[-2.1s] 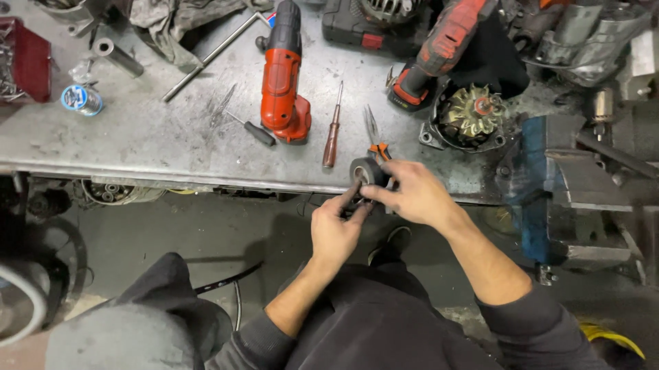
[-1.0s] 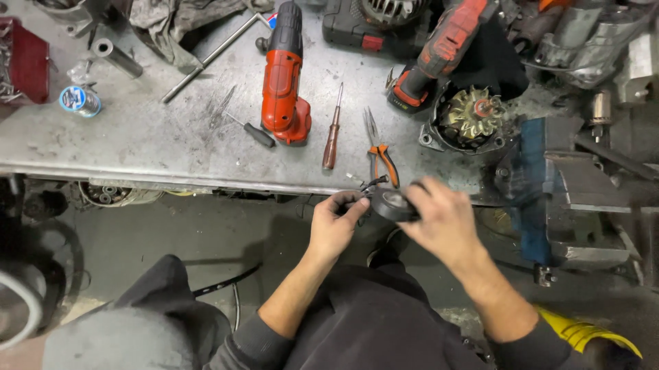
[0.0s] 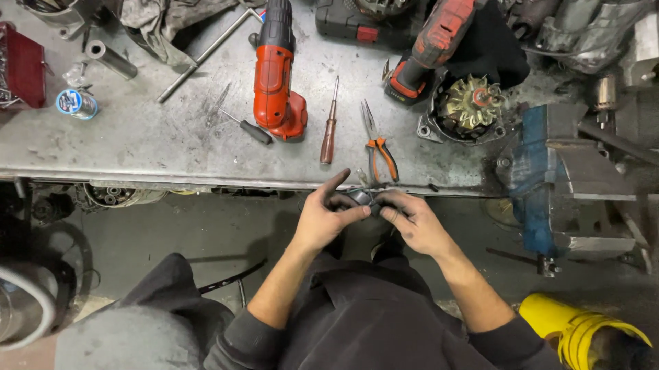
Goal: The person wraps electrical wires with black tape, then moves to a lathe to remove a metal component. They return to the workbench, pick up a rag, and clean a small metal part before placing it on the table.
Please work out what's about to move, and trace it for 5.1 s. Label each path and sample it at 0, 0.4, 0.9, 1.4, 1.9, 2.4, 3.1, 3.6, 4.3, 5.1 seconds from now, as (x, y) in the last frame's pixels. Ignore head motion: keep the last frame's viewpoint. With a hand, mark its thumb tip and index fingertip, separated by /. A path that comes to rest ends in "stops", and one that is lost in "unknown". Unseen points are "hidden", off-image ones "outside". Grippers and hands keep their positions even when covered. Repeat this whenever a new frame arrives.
roll of black electrical tape: (362, 205) (361, 208) (361, 204) (366, 200) (379, 178) (370, 180) (381, 178) (396, 208) (399, 209) (381, 215)
test wires with small bulb and clips: (366, 193) (366, 195) (365, 194) (354, 203) (353, 206) (358, 204) (357, 204) (368, 199) (372, 199) (394, 206)
left hand: (369, 214)/(345, 176) (351, 190)/(348, 178) (356, 188)/(342, 186) (354, 194)/(350, 185) (359, 216)/(331, 197) (370, 206)/(366, 201) (372, 205)/(365, 205) (373, 218)/(369, 201) (380, 218)/(371, 198) (375, 217)/(377, 197)
right hand: (382, 208)/(375, 202) (379, 213)/(372, 209) (380, 207)/(373, 201) (368, 212)/(372, 191) (382, 188)/(389, 178) (370, 194)/(385, 182) (382, 185)/(388, 171) (388, 206)/(405, 209) (395, 210)/(402, 202) (393, 231)/(386, 217)

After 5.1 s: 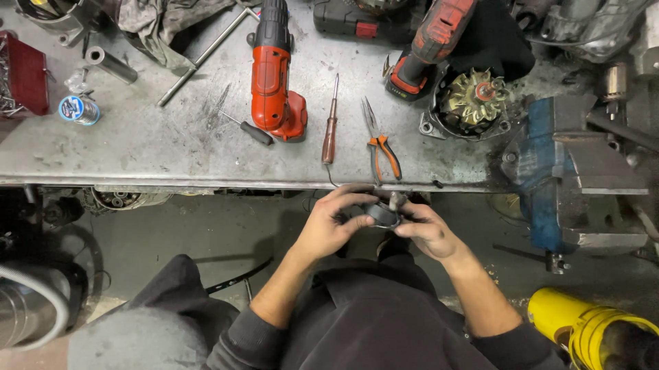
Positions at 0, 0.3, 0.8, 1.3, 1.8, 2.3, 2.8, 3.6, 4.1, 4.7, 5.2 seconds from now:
roll of black electrical tape: (382, 215) (371, 206) (367, 205) (383, 182) (376, 192) (375, 218) (390, 215) (389, 228) (389, 225) (382, 227) (360, 207)
test wires with small bulb and clips: (394, 206) (382, 197) (377, 198) (360, 210) (361, 203) (371, 202) (363, 203) (366, 208) (364, 206) (369, 207) (344, 175)
left hand: (376, 218)/(376, 197) (365, 215)/(364, 196) (363, 216)/(359, 197) (361, 214)/(350, 195) (376, 204)/(354, 189) (373, 228)/(374, 208) (372, 229)/(367, 207) (368, 217)/(368, 214) (367, 219)/(368, 218) (369, 229)/(366, 223) (344, 193)/(339, 186)
right hand: (394, 231)/(387, 217) (400, 215)/(402, 207) (372, 213)/(375, 204) (398, 193)/(396, 187) (394, 205)/(394, 191) (386, 223)/(382, 205) (398, 214)/(392, 206) (371, 253)/(396, 231) (375, 236)/(387, 219) (379, 232)/(376, 227) (381, 160)/(385, 157)

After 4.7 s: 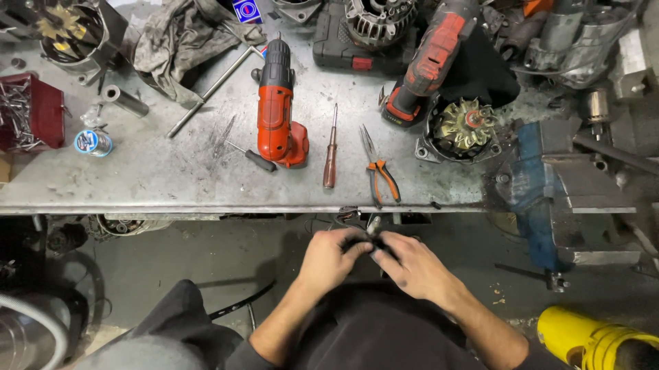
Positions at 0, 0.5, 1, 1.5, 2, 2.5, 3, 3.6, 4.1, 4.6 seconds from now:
roll of black electrical tape: (381, 247) (359, 227) (346, 225) (350, 216) (328, 180) (333, 176) (354, 183) (354, 189) (360, 201) (356, 190)
test wires with small bulb and clips: (368, 227) (343, 196) (336, 194) (342, 191) (336, 150) (334, 146) (355, 152) (367, 157) stops
orange-handled needle-nose pliers: (376, 165) (376, 165) (376, 165) (376, 165) (368, 162) (425, 188) (426, 177) (426, 181) (399, 189) (386, 176)
left hand: (368, 248)/(366, 242) (343, 213)/(338, 207) (334, 208)/(329, 203) (341, 204)/(335, 197) (331, 160)/(326, 153) (330, 152)/(325, 149) (350, 159)/(347, 154) (360, 162)/(358, 157) (371, 172)/(365, 163) (367, 166)/(363, 155)
right hand: (378, 251)/(376, 247) (378, 181)/(382, 179) (350, 240)/(354, 226) (362, 229)/(364, 208) (362, 179)/(379, 162) (432, 199)/(421, 170) (442, 170)/(419, 150) (442, 162)/(417, 149) (413, 185)/(401, 164) (384, 188)/(393, 180)

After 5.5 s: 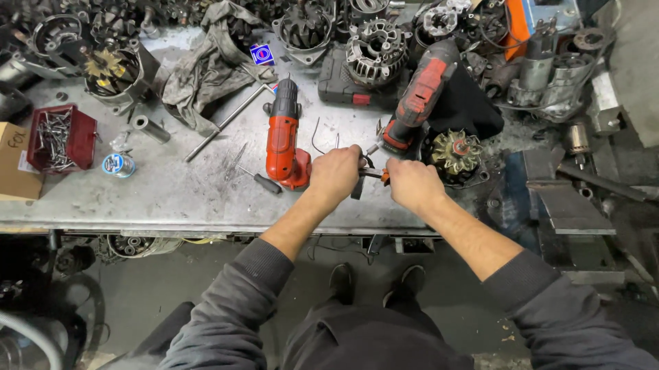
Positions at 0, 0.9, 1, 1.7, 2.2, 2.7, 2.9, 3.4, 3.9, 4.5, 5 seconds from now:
roll of black electrical tape: (357, 187) (362, 172) (364, 183) (394, 245) (426, 294) (378, 223) (365, 204) (385, 215) stops
test wires with small bulb and clips: (364, 161) (356, 155) (356, 160) (376, 221) (336, 202) (366, 217) (346, 225) (368, 235) (381, 231) (394, 239) (390, 242)
orange-handled needle-nose pliers: (385, 176) (400, 195) stops
left hand: (354, 164)/(353, 162) (354, 156)/(346, 155) (357, 162)/(351, 165) (376, 230)/(370, 225) (335, 216)/(339, 199) (364, 236)/(360, 222) (353, 238)/(350, 225) (352, 239)/(366, 210) (375, 255)/(381, 220) (386, 252)/(385, 243) (386, 249)/(386, 243)
right hand: (399, 180)/(397, 175) (337, 199)/(363, 159) (335, 204)/(364, 157) (382, 263)/(375, 230) (406, 289)/(401, 292) (362, 220)/(365, 212) (369, 230)/(374, 212) (371, 239)/(367, 237) (385, 237)/(378, 232) (402, 242)/(396, 235) (395, 247)/(393, 246)

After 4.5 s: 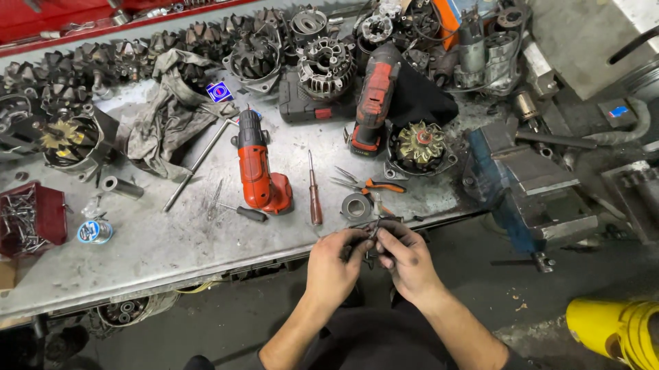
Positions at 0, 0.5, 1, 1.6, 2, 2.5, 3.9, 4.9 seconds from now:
test wires with small bulb and clips: (374, 232) (371, 237) (373, 234) (371, 243) (378, 242) (369, 239) (374, 240) (545, 283)
left hand: (367, 245)/(365, 238) (369, 244)/(368, 239) (371, 246)/(370, 242) (374, 258)/(361, 249) (381, 257)/(372, 246) (369, 254)/(369, 243) (365, 252)/(362, 247) (515, 294)/(518, 289)
right hand: (383, 234)/(376, 229) (377, 241)/(376, 241) (378, 240)/(376, 241) (373, 246)/(375, 249) (382, 247)/(385, 247) (376, 250)/(375, 245) (407, 252)/(402, 249) (567, 296)/(571, 279)

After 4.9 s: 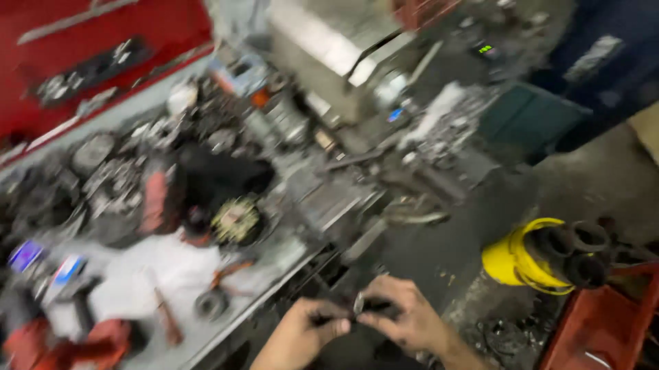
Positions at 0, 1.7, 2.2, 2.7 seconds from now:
test wires with small bulb and clips: (355, 310) hidden hidden (453, 276)
right hand: (363, 320)/(360, 303) (468, 88)/(462, 99) (455, 68)/(440, 62) (449, 87)/(460, 67)

